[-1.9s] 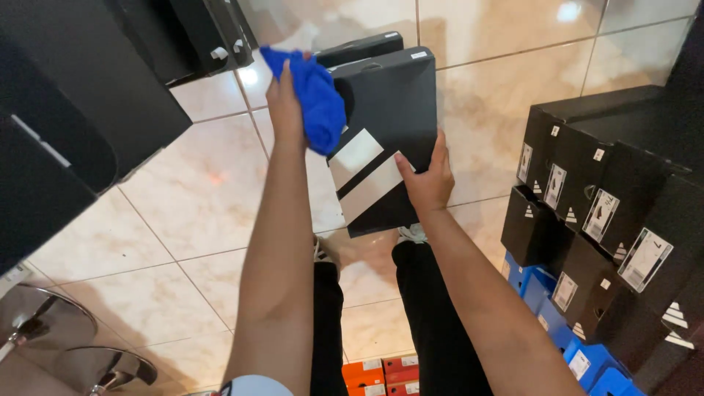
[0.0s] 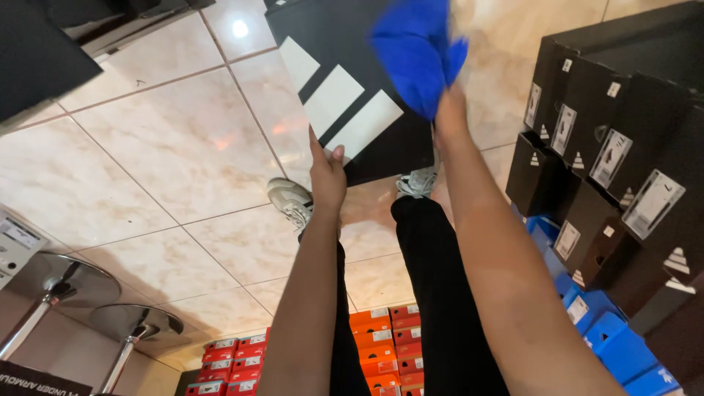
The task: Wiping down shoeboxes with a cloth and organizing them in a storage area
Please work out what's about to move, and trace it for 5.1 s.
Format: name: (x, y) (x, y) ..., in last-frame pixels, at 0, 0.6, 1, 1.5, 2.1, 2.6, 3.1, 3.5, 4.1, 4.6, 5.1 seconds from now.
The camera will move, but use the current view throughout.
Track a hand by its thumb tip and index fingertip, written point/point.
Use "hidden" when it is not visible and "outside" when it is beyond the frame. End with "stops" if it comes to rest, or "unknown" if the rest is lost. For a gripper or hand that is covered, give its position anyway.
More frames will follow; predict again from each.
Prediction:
blue cloth: (418, 53) (489, 269) (451, 202) (461, 77) (506, 84) (406, 144) (292, 133) (337, 183) outside outside outside
black Adidas shoebox: (354, 93) (391, 101) (391, 101) (405, 109) (415, 104) (406, 98) (355, 79) (391, 108) outside outside outside
left hand: (342, 143)/(308, 124) (452, 219)/(449, 194) (436, 181)/(434, 153) (446, 57)/(429, 9) (513, 70)/(485, 28) (396, 148)/(393, 131) (326, 138)/(315, 113) (344, 177)/(333, 151) outside outside outside
right hand: (435, 80)/(436, 67) (522, 284)/(510, 239) (540, 190)/(526, 148) (494, 199)/(500, 159) (508, 202)/(508, 164) (465, 206)/(489, 149) (386, 80)/(417, 67) (432, 129)/(449, 118) outside outside outside

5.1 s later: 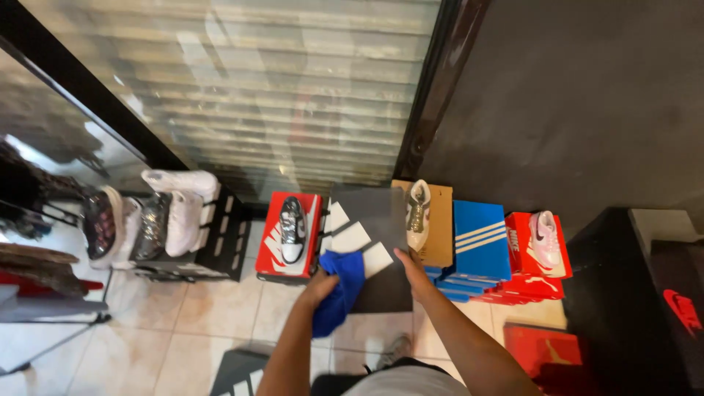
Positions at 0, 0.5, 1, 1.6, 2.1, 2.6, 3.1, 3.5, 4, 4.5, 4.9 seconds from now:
blue cloth: (340, 288) (328, 252) (330, 253) (331, 213) (345, 218) (324, 252) (242, 386) outside (239, 385) (219, 393) (235, 357)
black Adidas shoebox: (368, 247) (360, 227) (360, 227) (363, 215) (363, 215) (363, 215) (363, 215) (363, 215) hidden hidden hidden
left hand: (346, 277)/(336, 271) (336, 243)/(329, 242) (334, 241)/(330, 243) (333, 200)/(327, 200) (340, 204)/(333, 184) (327, 267)/(311, 252) outside outside outside outside outside
right hand: (391, 244)/(405, 244) (373, 213)/(387, 224) (375, 211)/(388, 219) (356, 213)/(366, 199) (354, 218)/(357, 204) (332, 272)/(328, 254) (257, 383)/(250, 366) outside outside/(234, 395) outside/(208, 387) (230, 352)/(231, 354)

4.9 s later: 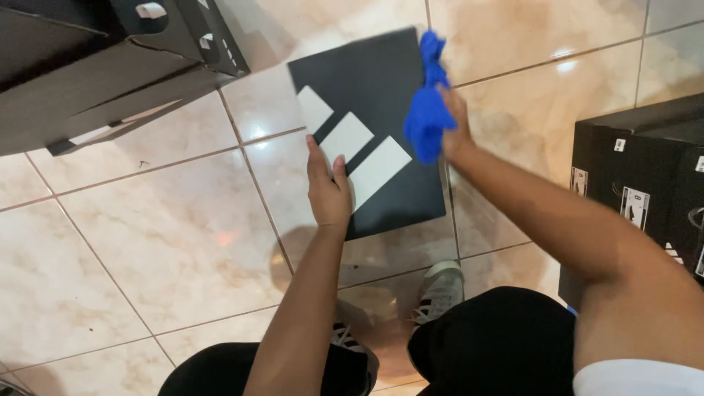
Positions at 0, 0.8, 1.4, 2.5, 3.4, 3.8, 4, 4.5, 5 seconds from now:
blue cloth: (428, 108) (387, 189) (467, 139) (495, 121) (465, 176) (473, 73) (479, 60) (445, 93) (488, 98)
black Adidas shoebox: (368, 134) (373, 119) (371, 98) (393, 121) (428, 128) (428, 128) (426, 134) (424, 161) (425, 159)
left hand: (341, 158)/(309, 137) (343, 145)/(314, 121) (381, 137)/(383, 103) (423, 141)/(408, 93) (407, 120)/(364, 102) (409, 124)/(375, 115) (406, 136)/(376, 134) (398, 161)/(370, 153) (407, 160)/(367, 132)
right hand: (439, 87)/(430, 88) (369, 223)/(358, 187) (474, 130)/(487, 105) (499, 107)/(507, 86) (477, 171)/(484, 154) (454, 97)/(449, 59) (437, 75)/(442, 29) (405, 97)/(399, 61) (493, 76)/(504, 57)

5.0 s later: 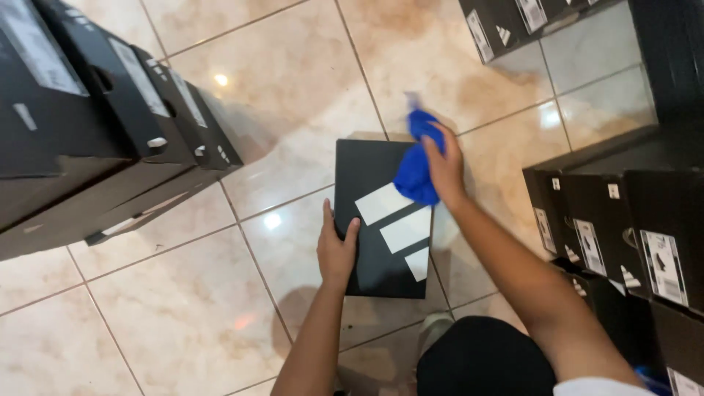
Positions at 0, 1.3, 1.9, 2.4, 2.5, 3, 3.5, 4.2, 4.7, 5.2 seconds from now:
blue cloth: (419, 163) (263, 215) (284, 252) (461, 245) (470, 249) (503, 272) (453, 261) outside hidden hidden
black Adidas shoebox: (383, 218) (336, 220) (345, 211) (376, 209) (378, 205) (368, 202) (376, 200) outside hidden hidden
left hand: (358, 220)/(325, 202) (229, 226)/(223, 207) (243, 201)/(232, 188) (342, 201)/(332, 170) (365, 214)/(331, 179) (361, 220)/(312, 185) (354, 221)/(335, 204) unknown
right hand: (418, 147)/(424, 132) (264, 250)/(248, 217) (312, 264)/(296, 260) (450, 199)/(433, 198) (461, 204)/(443, 211) (475, 255)/(487, 245) (420, 245)/(416, 224) outside unknown

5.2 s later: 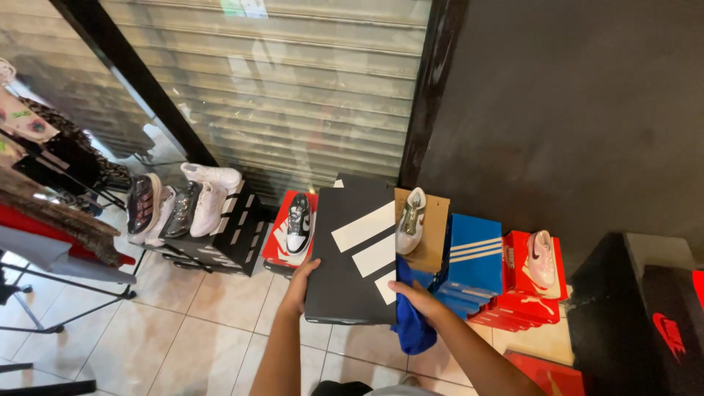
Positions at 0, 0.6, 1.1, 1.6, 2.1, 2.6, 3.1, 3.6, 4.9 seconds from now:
blue cloth: (412, 319) (379, 253) (378, 259) (390, 210) (344, 222) (243, 305) (125, 388) outside outside
black Adidas shoebox: (354, 255) (354, 213) (357, 218) (354, 207) (351, 201) (351, 201) (351, 201) hidden hidden
left hand: (317, 258)/(314, 247) (322, 194)/(321, 193) (324, 195)/(325, 201) (326, 189)/(323, 182) (337, 218)/(330, 211) (224, 310)/(217, 305) outside outside outside
right hand: (379, 280)/(395, 282) (361, 222)/(375, 232) (378, 218)/(380, 233) (391, 192)/(390, 203) (341, 218)/(341, 218) (254, 319)/(239, 296) (131, 382)/(119, 372) outside outside

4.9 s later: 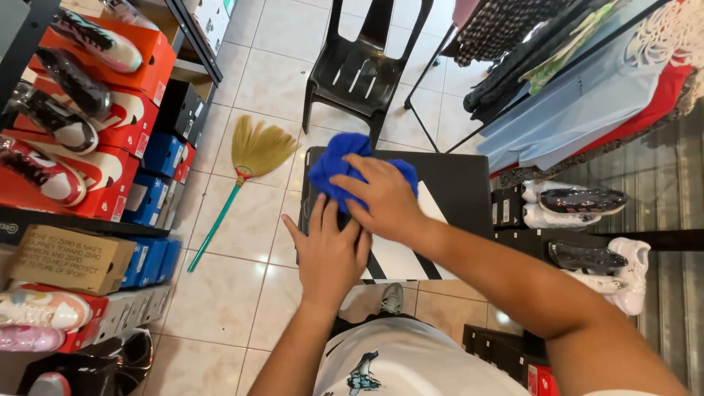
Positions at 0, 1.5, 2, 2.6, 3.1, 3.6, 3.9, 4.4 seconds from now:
blue cloth: (354, 171) (499, 248) (357, 293) (429, 306) (521, 338) (427, 193) (375, 72) (437, 70)
black Adidas shoebox: (398, 217) (401, 213) (392, 211) (395, 218) (413, 220) (399, 213) (376, 199) (373, 192)
left hand: (367, 228)/(363, 213) (375, 240)/(381, 221) (370, 237)/(375, 218) (357, 273)/(368, 239) (333, 284)/(347, 250) (291, 52)/(305, 5) (279, 25)/outside (277, 15)/outside
right hand: (347, 197)/(336, 176) (499, 280)/(516, 270) (325, 288)/(344, 286) (434, 293)/(456, 281) (538, 340)/(496, 297) (426, 200)/(461, 153) (344, 101)/(356, 63) (395, 87)/(412, 56)

